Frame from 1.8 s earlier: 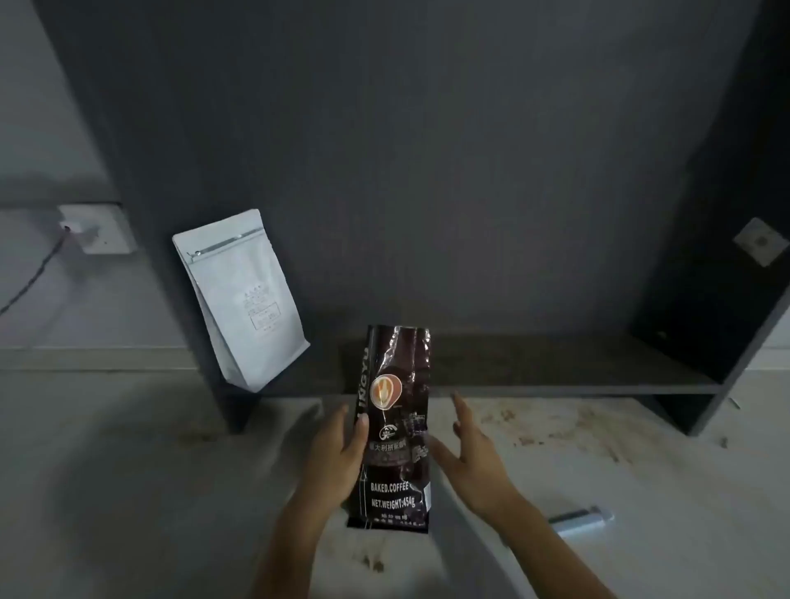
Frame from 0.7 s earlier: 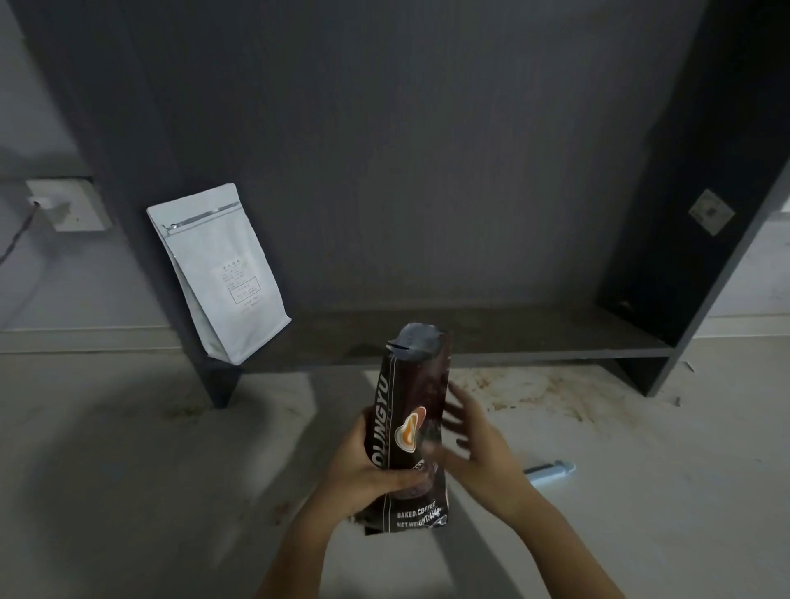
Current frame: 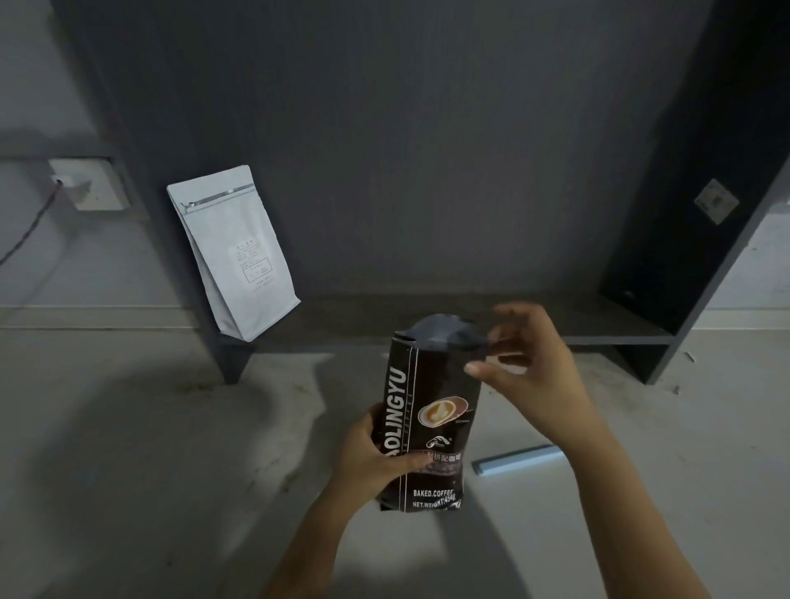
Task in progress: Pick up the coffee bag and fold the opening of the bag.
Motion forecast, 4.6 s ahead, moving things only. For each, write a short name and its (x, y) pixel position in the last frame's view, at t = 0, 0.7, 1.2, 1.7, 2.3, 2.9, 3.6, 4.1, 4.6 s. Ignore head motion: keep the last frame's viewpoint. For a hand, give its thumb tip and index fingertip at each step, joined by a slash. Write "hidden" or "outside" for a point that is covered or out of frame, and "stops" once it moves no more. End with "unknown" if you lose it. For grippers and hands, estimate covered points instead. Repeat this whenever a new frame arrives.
dark brown coffee bag: (428, 417) (443, 421) (433, 429) (431, 444) (431, 458) (426, 456) (426, 463) (420, 468) (420, 470)
left hand: (430, 465)/(404, 414) (439, 481)/(413, 423) (432, 468)/(412, 422) (431, 433)/(425, 415) (399, 416)/(428, 396) (419, 433)/(413, 386) (408, 404)/(418, 411) (400, 407)/(402, 404) (383, 410)/(390, 418)
right hand: (464, 369)/(489, 314) (434, 489)/(445, 428) (436, 473)/(441, 431) (441, 435)/(443, 422) (473, 408)/(448, 395) (450, 431)/(449, 401) (455, 403)/(452, 383) (430, 402)/(423, 410) (418, 410)/(416, 417)

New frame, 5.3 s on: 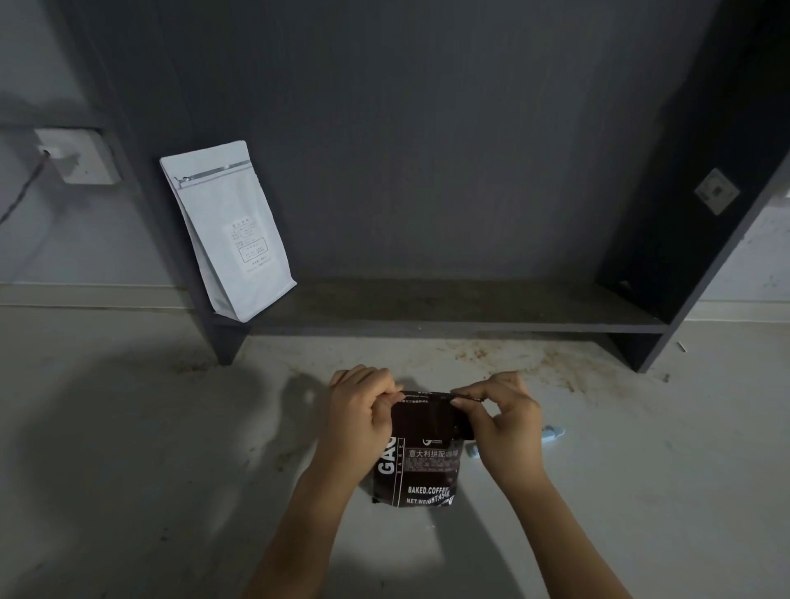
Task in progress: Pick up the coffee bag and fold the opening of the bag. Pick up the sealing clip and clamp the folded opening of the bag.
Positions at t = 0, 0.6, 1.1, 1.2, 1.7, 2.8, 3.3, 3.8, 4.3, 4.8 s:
dark brown coffee bag: (418, 448) (421, 446) (420, 439) (420, 436) (425, 430) (429, 444) (429, 444) (429, 444) (429, 444) (414, 453)
light blue sealing clip: (546, 435) (546, 435) (546, 435) (503, 388) (498, 295) (496, 387) (501, 392) (491, 401) (493, 396) hidden
left hand: (391, 387)/(387, 400) (422, 399)/(406, 398) (423, 404)/(410, 399) (418, 398)/(408, 395) (401, 398)/(380, 353) (418, 415)/(429, 401) (416, 408)/(424, 404) (410, 404)/(417, 406) (419, 413)/(424, 418) (406, 423)/(368, 401)
right hand: (456, 399)/(453, 394) (452, 412)/(451, 415) (508, 444)/(508, 412) (514, 459)/(513, 421) (510, 394)/(509, 408) (467, 389)/(453, 400) (483, 408)/(490, 379) (482, 414)/(482, 406) (496, 417)/(500, 415) (519, 404)/(520, 399)

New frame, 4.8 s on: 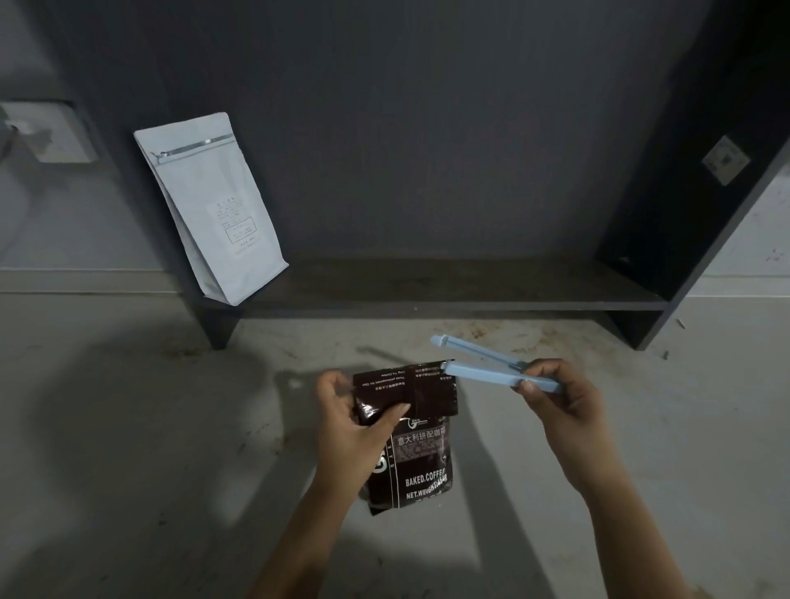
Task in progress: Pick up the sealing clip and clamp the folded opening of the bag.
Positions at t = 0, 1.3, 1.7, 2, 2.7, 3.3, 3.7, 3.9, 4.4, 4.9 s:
light blue sealing clip: (496, 368) (420, 394) (421, 395) (416, 394) (410, 393) (409, 390) (403, 390) (403, 389) (404, 389) (414, 390)
left hand: (402, 406)/(362, 385) (429, 416)/(399, 381) (397, 389)/(406, 388) (393, 391)/(402, 390) (384, 387)/(399, 388) (387, 381)/(397, 376) (390, 390)/(400, 385) (388, 384)/(398, 385) (386, 382)/(395, 388) (356, 383)/(366, 381)
right hand: (517, 384)/(518, 380) (444, 393)/(463, 393) (447, 396)/(470, 394) (428, 382)/(440, 351) (401, 391)/(413, 383) (401, 388)/(412, 382) (389, 390)/(405, 394) (388, 389)/(404, 392) (386, 391)/(403, 390) (426, 380)/(441, 338)

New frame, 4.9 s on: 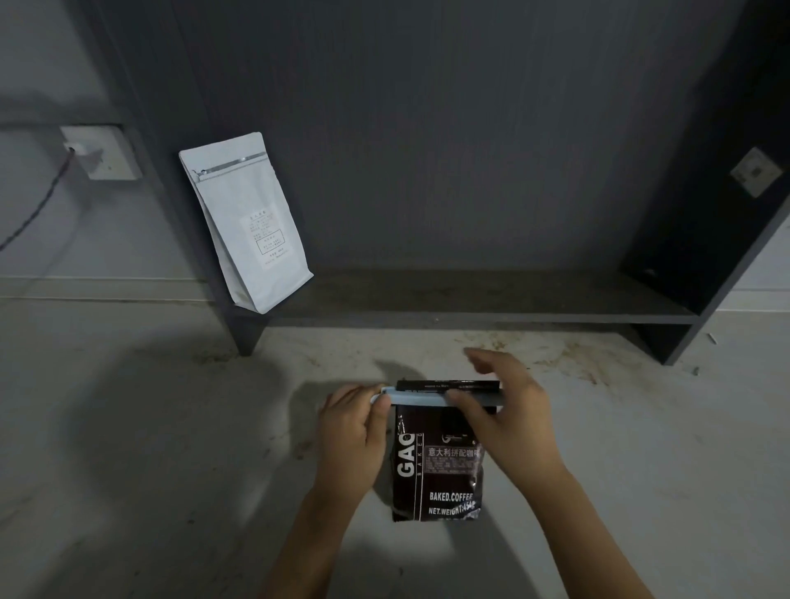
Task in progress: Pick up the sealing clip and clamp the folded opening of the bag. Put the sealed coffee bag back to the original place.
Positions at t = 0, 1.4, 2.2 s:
dark brown coffee bag: (441, 452) (333, 248) (299, 244)
light blue sealing clip: (437, 398) (318, 211) (269, 206)
left hand: (380, 390)/(389, 389) (348, 279)/(312, 260) (320, 275)/(294, 263)
right hand: (449, 389)/(464, 348) (354, 311)/(371, 243) (324, 325)/(323, 266)

